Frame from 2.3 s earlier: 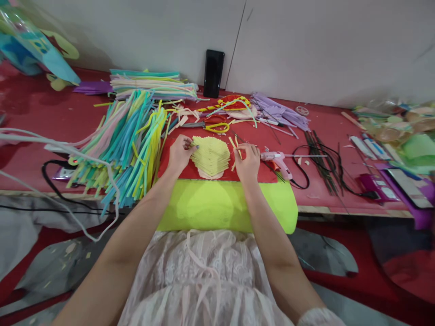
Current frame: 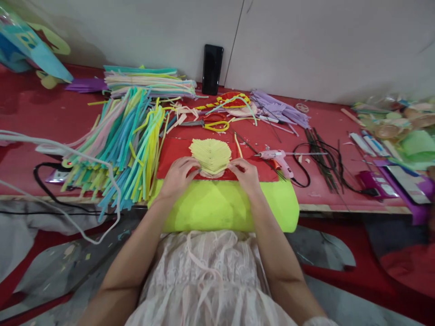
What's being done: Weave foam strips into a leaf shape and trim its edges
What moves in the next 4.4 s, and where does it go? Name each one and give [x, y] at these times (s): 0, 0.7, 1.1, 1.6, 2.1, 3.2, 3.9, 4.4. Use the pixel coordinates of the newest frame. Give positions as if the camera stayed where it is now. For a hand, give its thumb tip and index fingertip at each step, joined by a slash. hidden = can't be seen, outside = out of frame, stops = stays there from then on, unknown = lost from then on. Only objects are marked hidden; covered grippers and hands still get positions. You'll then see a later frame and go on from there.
short pale yellow strip: [214, 174] [222, 161] [218, 166] [222, 168] [213, 173] [217, 172] hidden hidden
left hand: [199, 171]/[202, 168] [216, 164]/[218, 164] [223, 165]/[220, 168] [216, 167]/[215, 172] [202, 177]/[206, 162] [216, 196]/[215, 177] stops
right hand: [228, 165]/[228, 168] [234, 163]/[229, 159] [230, 167]/[230, 165] [235, 163]/[234, 167] [221, 168]/[225, 171] [224, 169]/[227, 172] [227, 180]/[220, 170] [227, 181]/[221, 169]

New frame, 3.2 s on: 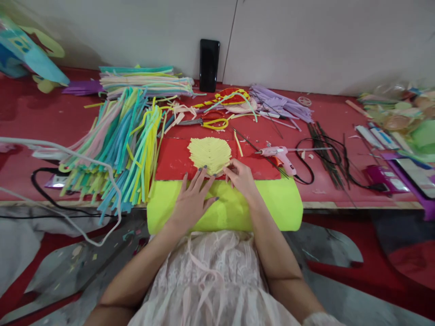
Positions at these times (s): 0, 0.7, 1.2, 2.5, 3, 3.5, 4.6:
right hand: [223, 168]/[226, 172] [227, 180]/[220, 170] [227, 181]/[220, 169] [226, 181]/[220, 171] [232, 175]/[226, 164] [253, 155]/[254, 146] [292, 160]/[290, 162]

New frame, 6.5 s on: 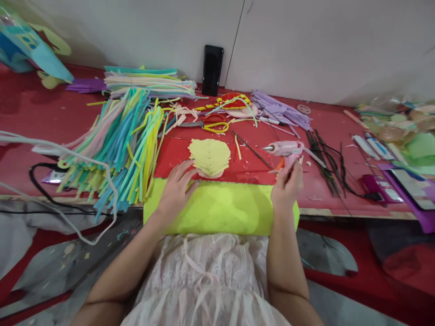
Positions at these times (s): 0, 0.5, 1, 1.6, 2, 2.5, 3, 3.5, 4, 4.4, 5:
pink hot glue gun: [288, 151] [271, 152] [263, 154] [266, 156] [260, 157] [259, 157] [243, 166] [239, 168] [241, 167] [244, 168] [246, 168]
left hand: [197, 181]/[200, 171] [210, 174]/[212, 159] [211, 180]/[214, 167] [207, 175]/[211, 166] [208, 175]/[209, 174] [210, 173]/[212, 175] [205, 170]/[208, 169] stops
right hand: [287, 170]/[291, 157] [266, 170]/[274, 160] [264, 170]/[266, 160] [252, 168]/[269, 162] [247, 170]/[265, 163] [248, 170]/[265, 162] [242, 179]/[251, 167] [239, 179]/[247, 167] [241, 180]/[249, 168] [244, 180]/[252, 169] [247, 180]/[254, 169]

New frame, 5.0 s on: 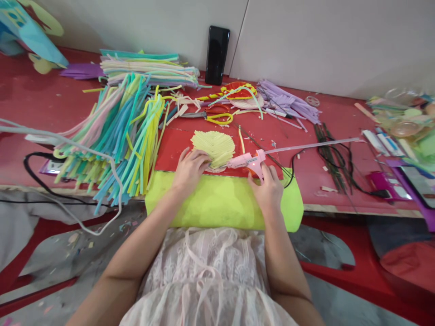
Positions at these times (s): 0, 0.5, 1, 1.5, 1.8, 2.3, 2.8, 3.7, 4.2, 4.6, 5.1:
pink hot glue gun: [251, 161] [255, 161] [257, 161] [262, 161] [282, 153] stops
left hand: [208, 163]/[211, 163] [208, 164]/[211, 163] [208, 164]/[211, 162] [208, 164]/[211, 163] [208, 163]/[211, 164] [210, 167]/[213, 170] [211, 168]/[214, 170] [214, 191]/[218, 172] [215, 191]/[218, 171] [215, 191]/[217, 169] [214, 193]/[214, 172]
right hand: [252, 174]/[259, 163] [255, 174]/[263, 163] [257, 175]/[264, 164] [258, 173]/[269, 164] [272, 164]/[289, 157] [275, 159]/[290, 156] [236, 170]/[229, 165] [234, 171]/[228, 162] [230, 172]/[223, 162] stops

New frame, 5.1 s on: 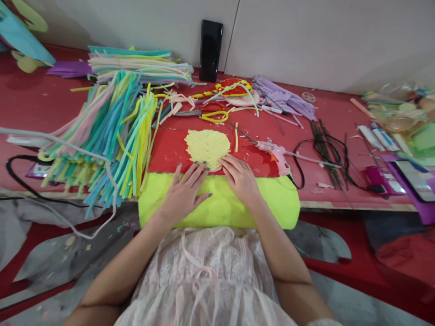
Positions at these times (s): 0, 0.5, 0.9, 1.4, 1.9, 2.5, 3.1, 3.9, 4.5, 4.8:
left hand: [209, 192]/[209, 171] [209, 190]/[210, 171] [208, 189]/[210, 171] [206, 174]/[211, 166] [208, 166]/[210, 166] [208, 167]/[210, 166] [208, 167]/[210, 166] [204, 166]/[209, 164] stops
right hand: [226, 170]/[218, 160] [226, 170]/[218, 161] [229, 166]/[224, 158] [229, 163]/[224, 162] [229, 163]/[225, 162] [231, 164]/[225, 159] [217, 183]/[216, 164] stops

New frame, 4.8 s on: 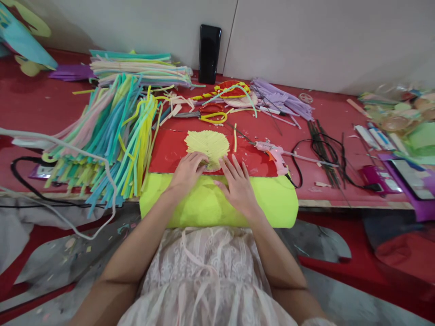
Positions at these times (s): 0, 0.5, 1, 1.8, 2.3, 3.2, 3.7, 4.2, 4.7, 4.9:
pale yellow woven leaf: [208, 148] [208, 148] [208, 148] [208, 148] [208, 148] [208, 148] [208, 148] [210, 150] [203, 137] [208, 136]
left hand: [204, 166]/[208, 164] [204, 167]/[209, 164] [203, 167]/[208, 164] [198, 162]/[205, 158] [201, 163]/[196, 154] [192, 158]/[188, 151] [191, 150]/[189, 141] [210, 144]/[221, 128] [203, 120]/[199, 118] [189, 125]/[185, 122]
right hand: [216, 182]/[218, 160] [214, 184]/[214, 165] [212, 189]/[211, 169] [216, 181]/[222, 158] [216, 182]/[215, 165] [214, 185]/[212, 167] [221, 180]/[224, 160] [229, 175]/[228, 164] [244, 175]/[239, 165] [246, 164]/[239, 157]

